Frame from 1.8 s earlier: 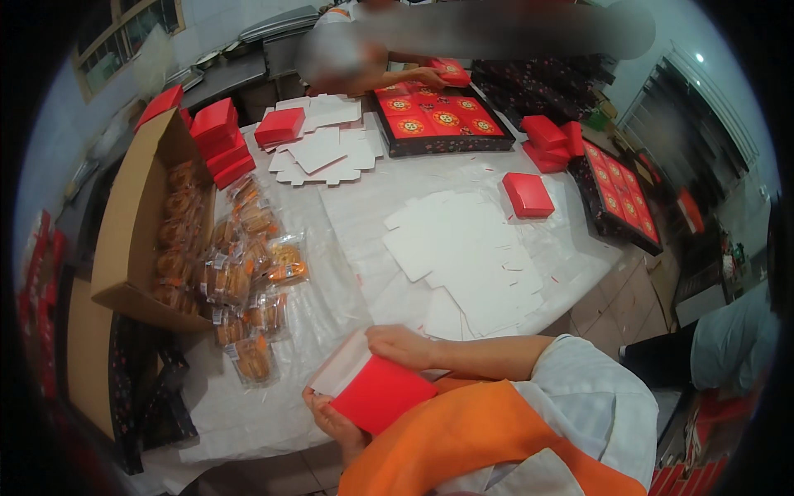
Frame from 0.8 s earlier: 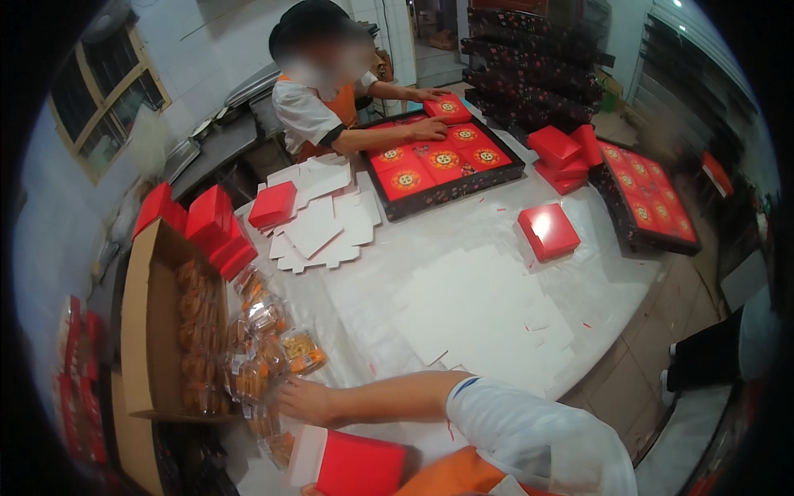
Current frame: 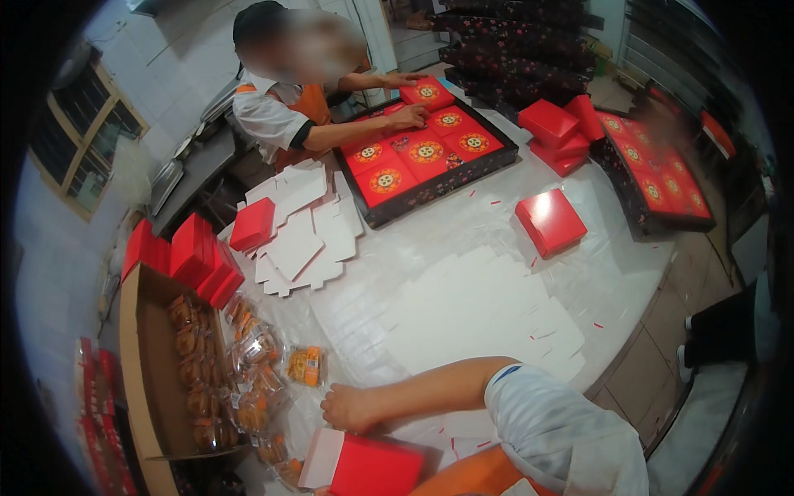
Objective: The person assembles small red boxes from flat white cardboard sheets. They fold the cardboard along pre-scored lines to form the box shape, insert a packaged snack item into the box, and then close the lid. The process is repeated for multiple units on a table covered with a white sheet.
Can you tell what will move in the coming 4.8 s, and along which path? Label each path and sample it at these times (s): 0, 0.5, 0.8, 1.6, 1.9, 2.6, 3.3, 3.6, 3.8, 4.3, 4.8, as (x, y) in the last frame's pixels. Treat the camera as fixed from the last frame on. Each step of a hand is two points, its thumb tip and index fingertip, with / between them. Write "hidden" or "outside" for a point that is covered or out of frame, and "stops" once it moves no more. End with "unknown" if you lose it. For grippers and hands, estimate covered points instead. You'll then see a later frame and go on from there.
small red box: (370, 466) (376, 465) (385, 469) (459, 489) (464, 486) (458, 488) (467, 484) (466, 481) (465, 472) (467, 476) (470, 479)
left hand: (356, 488)/(341, 484) (338, 490)/(349, 484) (343, 488)/(346, 481) (429, 484)/(390, 466) (435, 483)/(396, 464) (430, 488)/(403, 460) outside/(428, 492) (417, 492)/(421, 485) (404, 477)/(409, 468) (411, 478)/(413, 465) (415, 479)/(421, 470)
right hand: (349, 428)/(339, 419) (348, 426)/(339, 419) (385, 430)/(383, 419) (441, 469)/(394, 464) (449, 469)/(396, 472) (453, 454)/(447, 456) (497, 440)/(491, 435) (493, 437)/(479, 423) (484, 420)/(466, 390) (489, 430)/(472, 427) (498, 433)/(476, 435)

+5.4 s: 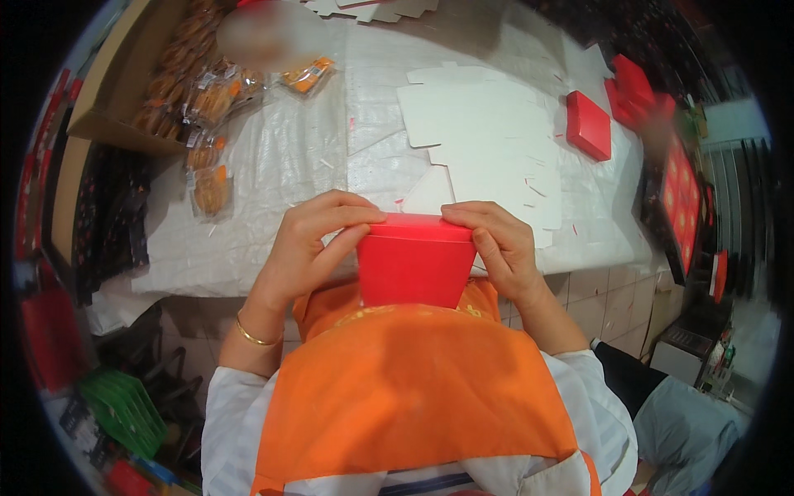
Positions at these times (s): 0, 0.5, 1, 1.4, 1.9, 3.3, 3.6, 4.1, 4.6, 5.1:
small red box: (416, 260) (417, 263) (417, 261) (418, 261) (403, 269) (413, 263) (405, 226) (583, 118) (594, 113) (601, 91)
left hand: (359, 225)/(380, 216) (368, 248)/(386, 231) (383, 263)/(361, 212) (379, 259)/(368, 236) (376, 259)/(371, 243) (379, 250)/(373, 221) (363, 205)/(357, 181) (374, 195)/(364, 162) (364, 206)/(356, 177) (239, 203)/(198, 189)
right hand: (474, 230)/(451, 215) (471, 250)/(450, 229) (466, 253)/(461, 217) (474, 240)/(460, 220) (440, 238)/(417, 228) (433, 232)/(425, 207) (417, 241)/(440, 194) (591, 127)/(600, 122) (581, 142)/(593, 116) (525, 112)/(522, 79)

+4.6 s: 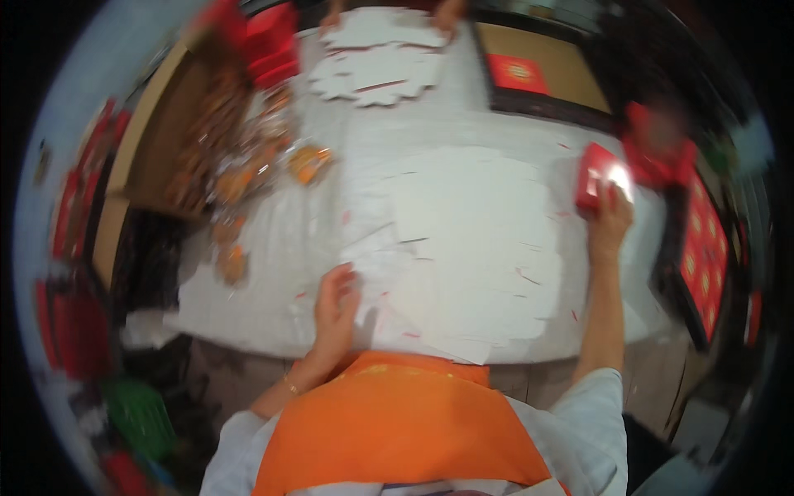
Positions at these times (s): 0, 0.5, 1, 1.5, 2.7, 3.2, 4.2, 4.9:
small red box: (603, 177) (608, 149) stops
flat white and red cardboard box blank: (471, 233) (471, 233) (471, 233) (472, 242) (468, 240) (457, 228) (413, 196) (355, 247)
left hand: (355, 295)/(349, 268) (255, 277)/(220, 262) (365, 289)/(360, 262) (400, 223)/(395, 218) (418, 261)/(419, 258) (421, 266)/(425, 258) (401, 259)/(405, 247) (361, 277)/(366, 267)
right hand: (593, 210)/(601, 181) (524, 189)/(515, 155) (553, 282)/(571, 262) (530, 286)/(534, 261) (499, 293)/(495, 280) (483, 268)/(482, 261) (432, 261)/(435, 239) (424, 288)/(395, 270)

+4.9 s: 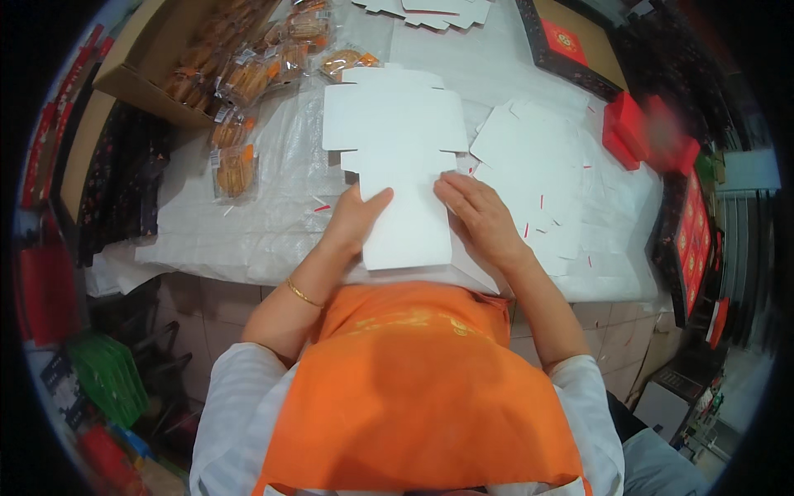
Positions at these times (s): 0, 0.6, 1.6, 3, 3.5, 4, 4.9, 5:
flat white and red cardboard box blank: (399, 155) (407, 177) (405, 177) (410, 168) (402, 162) (400, 164) (402, 147) (403, 139)
left hand: (391, 192)/(394, 184) (362, 231)/(379, 208) (376, 230)/(392, 209) (381, 216)/(381, 206) (384, 218)/(382, 210) (372, 205)/(380, 192) (380, 185)/(358, 158) (381, 181)/(358, 155)
right hand: (463, 210)/(442, 185) (445, 222)/(425, 204) (442, 220)/(431, 206) (450, 209)/(431, 199) (441, 207)/(425, 186) (444, 208)/(426, 190) (428, 185)/(446, 165) (427, 178)/(444, 158)

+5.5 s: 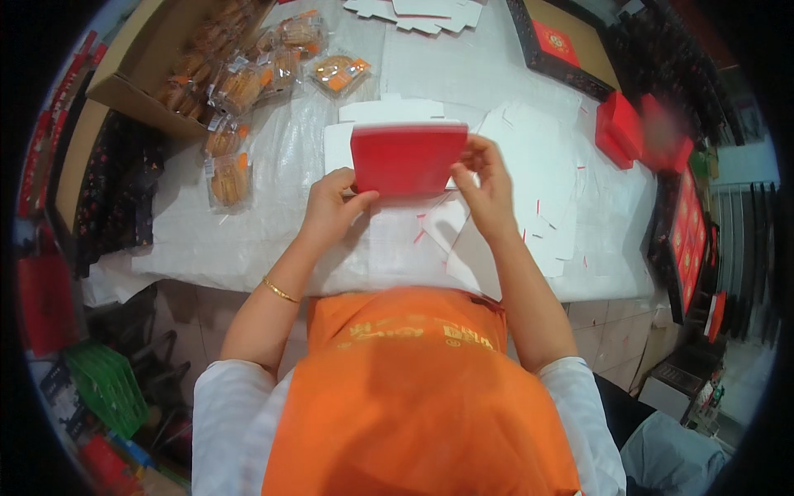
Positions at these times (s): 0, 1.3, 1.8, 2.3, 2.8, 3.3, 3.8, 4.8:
flat white and red cardboard box blank: (402, 155) (393, 187) (390, 185) (390, 184) (390, 182) (395, 172) (395, 163) (403, 182)
left hand: (371, 194)/(369, 188) (375, 290)/(383, 282) (378, 289)/(381, 268) (381, 292)/(380, 274) (378, 289)/(383, 278) (379, 268)/(367, 263) (386, 269)/(369, 264) (346, 230)/(372, 204)
right hand: (448, 165)/(460, 144) (423, 293)/(416, 285) (425, 288)/(415, 273) (424, 284)/(416, 273) (423, 286)/(421, 280) (416, 266)/(427, 261) (401, 267)/(403, 256) (497, 262)/(496, 258)

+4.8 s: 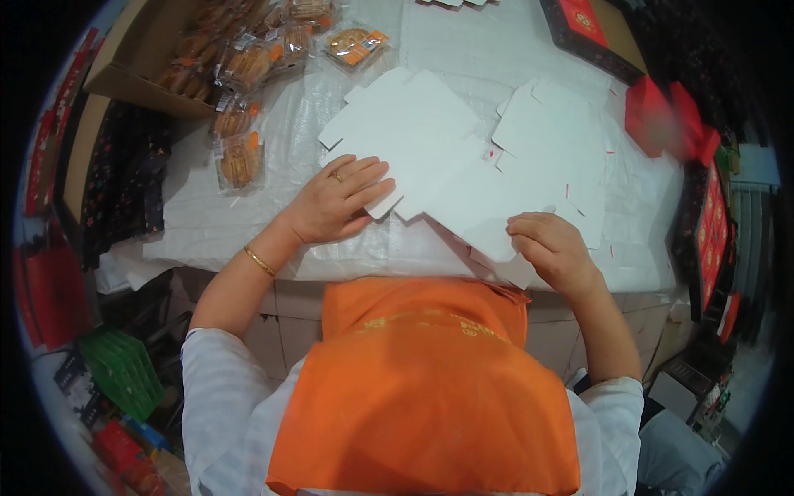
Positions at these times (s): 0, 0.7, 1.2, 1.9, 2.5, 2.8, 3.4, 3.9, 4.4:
flat white and red cardboard box blank: (424, 161) (456, 171) (452, 176) (452, 173) (451, 187) (449, 184) (451, 162) (450, 161) (451, 176)
left hand: (363, 211)/(391, 185) (415, 224)/(426, 211) (382, 225)/(398, 206) (385, 236)/(401, 218) (383, 249)/(393, 232) (393, 235)/(400, 221) (400, 205)/(394, 179) (397, 211)/(397, 192) (386, 244)/(400, 230)
right hand: (523, 249)/(522, 244) (470, 251)/(461, 221) (456, 236)/(444, 221) (449, 238)/(437, 224) (453, 257)/(445, 238) (453, 252)/(445, 226) (450, 213)/(457, 201) (438, 219)/(442, 206) (446, 247)/(437, 234)

